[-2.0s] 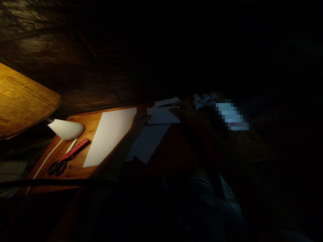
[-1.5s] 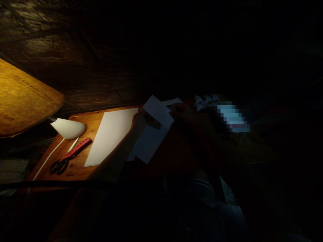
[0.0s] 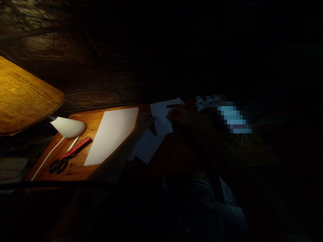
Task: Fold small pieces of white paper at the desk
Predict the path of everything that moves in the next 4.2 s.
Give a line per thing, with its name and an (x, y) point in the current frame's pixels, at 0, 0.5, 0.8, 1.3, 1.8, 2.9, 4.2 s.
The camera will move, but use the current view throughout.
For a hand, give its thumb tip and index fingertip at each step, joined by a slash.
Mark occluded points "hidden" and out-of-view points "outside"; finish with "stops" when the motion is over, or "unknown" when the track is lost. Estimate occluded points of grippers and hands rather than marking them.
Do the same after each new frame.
small folded white paper: (161, 118) (162, 116) (161, 117) (163, 118) (165, 122) (157, 123) (158, 122)
left hand: (158, 118)/(156, 117) (156, 118)/(156, 115) (154, 117)/(152, 115) (155, 118)/(154, 116) (155, 122)/(157, 120) (157, 116)/(153, 116) (153, 113)/(150, 118)
right hand: (165, 116)/(170, 118) (167, 116)/(167, 112) (166, 117)/(167, 113) (169, 114)/(171, 116) (169, 115)/(167, 115) (159, 119)/(161, 120) (162, 115)/(161, 119)

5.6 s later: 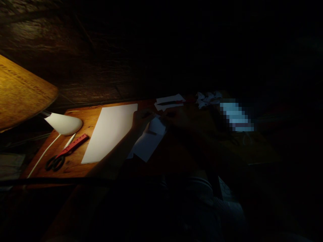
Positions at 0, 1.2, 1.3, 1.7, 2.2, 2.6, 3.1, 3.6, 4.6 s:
small folded white paper: (157, 125) (160, 127) (160, 126) (161, 124) (162, 121) (162, 120) (163, 119) (164, 117) (159, 115)
right hand: (160, 118)/(162, 121) (160, 118)/(166, 120) (161, 116)/(166, 118) (163, 114)/(167, 116) (165, 113)/(169, 116) (165, 112)/(169, 114) (167, 110)/(171, 113) (167, 108)/(172, 112) (164, 113)/(169, 117)

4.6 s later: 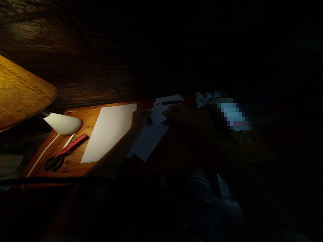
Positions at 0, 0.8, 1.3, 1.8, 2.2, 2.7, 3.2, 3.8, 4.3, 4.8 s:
small folded white paper: (158, 115) (157, 120) (157, 122) (160, 128) (158, 130) (159, 129) stops
left hand: (153, 111)/(150, 116) (157, 114)/(154, 118) (155, 114)/(153, 117) (159, 119)/(157, 120) stops
right hand: (163, 113)/(168, 116) (158, 117)/(168, 120) (160, 119)/(168, 120) (161, 118)/(165, 119) stops

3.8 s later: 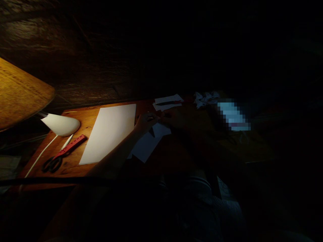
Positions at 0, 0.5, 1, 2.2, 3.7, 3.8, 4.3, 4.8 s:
small folded white paper: (161, 130) (160, 129) (160, 129) (159, 124) stops
left hand: (158, 119)/(157, 121) (159, 119)/(158, 120) (159, 118)/(158, 120) (156, 114)/(154, 117) stops

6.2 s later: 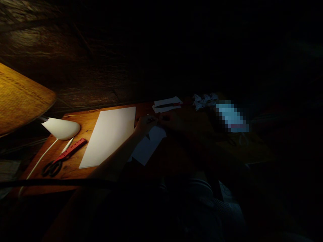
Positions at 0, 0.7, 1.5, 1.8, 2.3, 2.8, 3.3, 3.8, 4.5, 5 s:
small folded white paper: (157, 132) (161, 128) (161, 126) (160, 126) (160, 126) (160, 126) (162, 125) (161, 127) (160, 131) (162, 131)
left hand: (157, 122)/(156, 122) (155, 120)/(154, 122) (155, 119)/(154, 121) (156, 119)/(155, 121) (154, 119)/(153, 120) (154, 119)/(153, 120) (152, 117)/(152, 119) (153, 119)/(153, 121) (158, 122)/(157, 122) (156, 122)/(155, 123)
right hand: (158, 121)/(161, 123) (162, 117)/(165, 119) (163, 116)/(166, 118) (161, 116)/(164, 119) (161, 117)/(164, 119) (160, 117)/(165, 119) (162, 116)/(165, 118) (161, 118)/(164, 119) (158, 121)/(162, 123) (159, 120)/(165, 122)

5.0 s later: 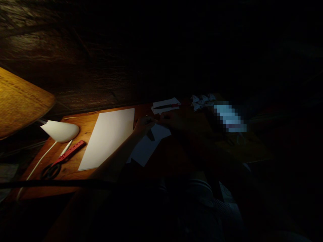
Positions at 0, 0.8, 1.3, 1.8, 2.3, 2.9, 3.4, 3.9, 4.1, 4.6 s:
small folded white paper: (160, 132) (163, 128) (157, 127) (157, 128) (155, 126) (155, 127) (154, 126) (155, 125) (156, 124) (157, 123)
left hand: (155, 123)/(154, 125) (155, 120)/(154, 122) (152, 121)/(150, 123) (156, 120)/(154, 122) (154, 118)/(151, 120) (156, 119)/(154, 121) (156, 118)/(154, 121) (156, 116)/(152, 122) (155, 115)/(149, 123) (158, 120)/(154, 122)

